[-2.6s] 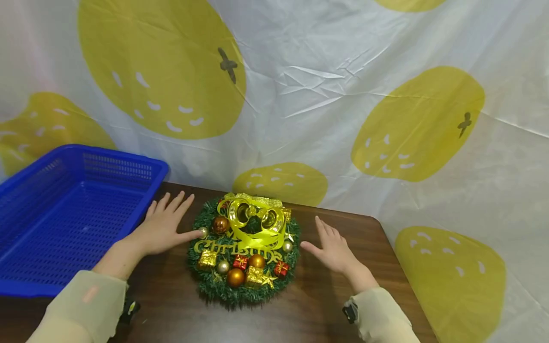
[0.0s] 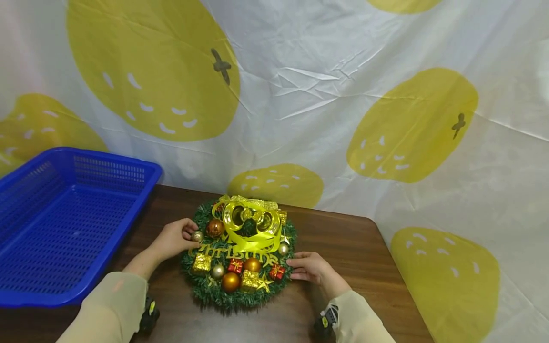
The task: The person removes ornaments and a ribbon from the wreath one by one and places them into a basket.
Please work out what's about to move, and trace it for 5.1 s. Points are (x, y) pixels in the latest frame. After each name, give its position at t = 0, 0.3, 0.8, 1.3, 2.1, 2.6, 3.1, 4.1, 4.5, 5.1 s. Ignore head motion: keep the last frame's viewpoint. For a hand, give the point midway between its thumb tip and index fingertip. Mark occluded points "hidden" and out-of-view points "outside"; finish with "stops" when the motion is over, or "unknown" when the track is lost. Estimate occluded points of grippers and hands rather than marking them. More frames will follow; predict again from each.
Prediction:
small pale gold ball ornament: (197, 236) (197, 236) (198, 231) (197, 221) (200, 204) (196, 192) (176, 182) (132, 170) (113, 179) (101, 188)
left hand: (207, 234) (208, 234) (208, 229) (207, 218) (209, 202) (205, 191) (189, 181) (146, 169) (128, 176) (116, 187)

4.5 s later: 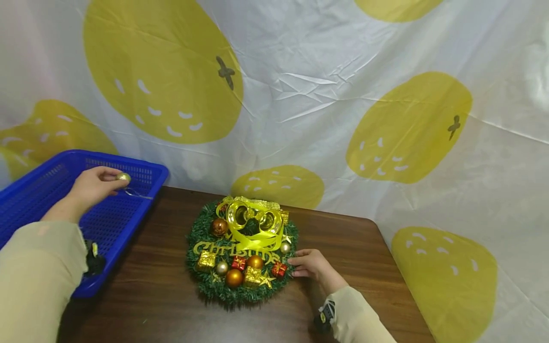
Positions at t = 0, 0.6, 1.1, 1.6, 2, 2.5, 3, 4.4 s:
small pale gold ball ornament: (124, 179) (112, 187) (110, 225) stops
left hand: (137, 177) (125, 187) (120, 190) (152, 180) (173, 179) (194, 181) (214, 189) (230, 218)

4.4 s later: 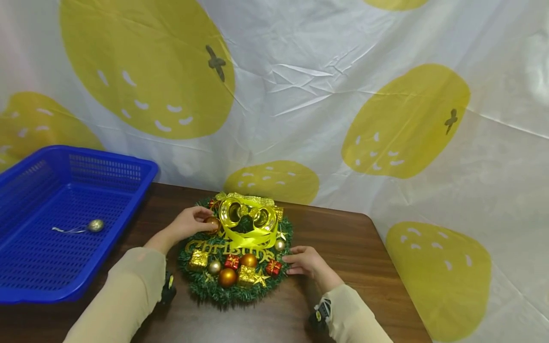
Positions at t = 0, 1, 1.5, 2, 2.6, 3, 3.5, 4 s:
shiny copper ball ornament: (212, 225) (209, 219) (207, 209) (204, 201) (198, 193) (186, 186) (170, 179) (142, 167)
left hand: (223, 216) (220, 211) (217, 203) (215, 196) (209, 188) (198, 181) (183, 174) (157, 161)

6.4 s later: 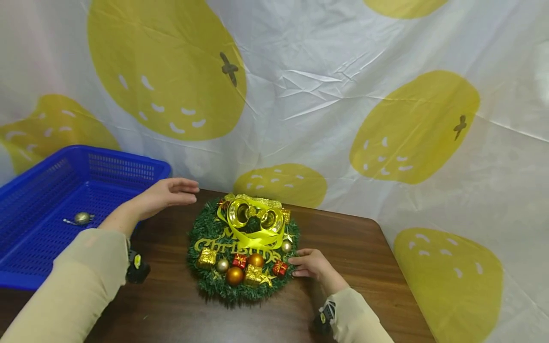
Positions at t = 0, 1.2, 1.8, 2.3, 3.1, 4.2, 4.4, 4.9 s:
small pale gold ball ornament: (222, 266) (222, 266) (222, 266) (223, 264) (227, 256) (225, 238) (224, 234) (219, 226)
left hand: (205, 191) (230, 234) (234, 252) (233, 260) (237, 252) (234, 235) (233, 231) (228, 223)

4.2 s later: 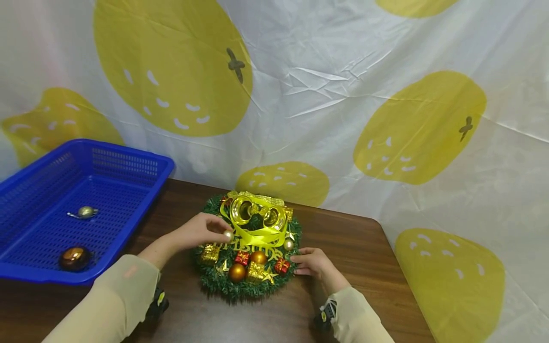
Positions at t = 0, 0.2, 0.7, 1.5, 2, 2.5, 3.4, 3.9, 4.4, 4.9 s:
small pale gold ball ornament: (228, 235) (227, 231) (222, 223) (215, 203) (204, 194) (183, 178) (144, 168) (128, 176) (127, 189) hidden
left hand: (237, 232) (236, 229) (232, 220) (225, 201) (213, 191) (194, 175) (158, 166) (145, 173) (140, 188) (163, 177)

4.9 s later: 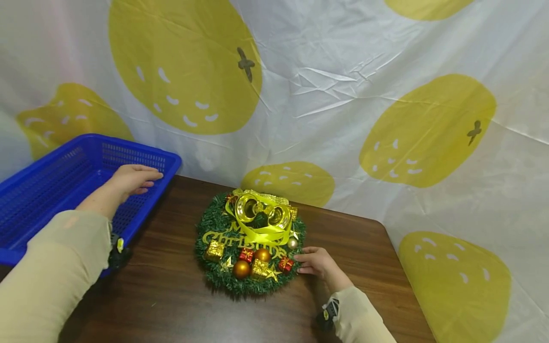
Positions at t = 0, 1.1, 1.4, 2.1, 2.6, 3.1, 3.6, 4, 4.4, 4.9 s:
matte orange ball ornament: (242, 270) (242, 270) (242, 270) (242, 270) (242, 270) (241, 271) (243, 267) (244, 259) (242, 248) (239, 236)
left hand: (171, 173) (236, 204) (244, 216) (252, 244) (250, 262) (247, 267) (249, 264) (250, 256) (251, 245) (248, 232)

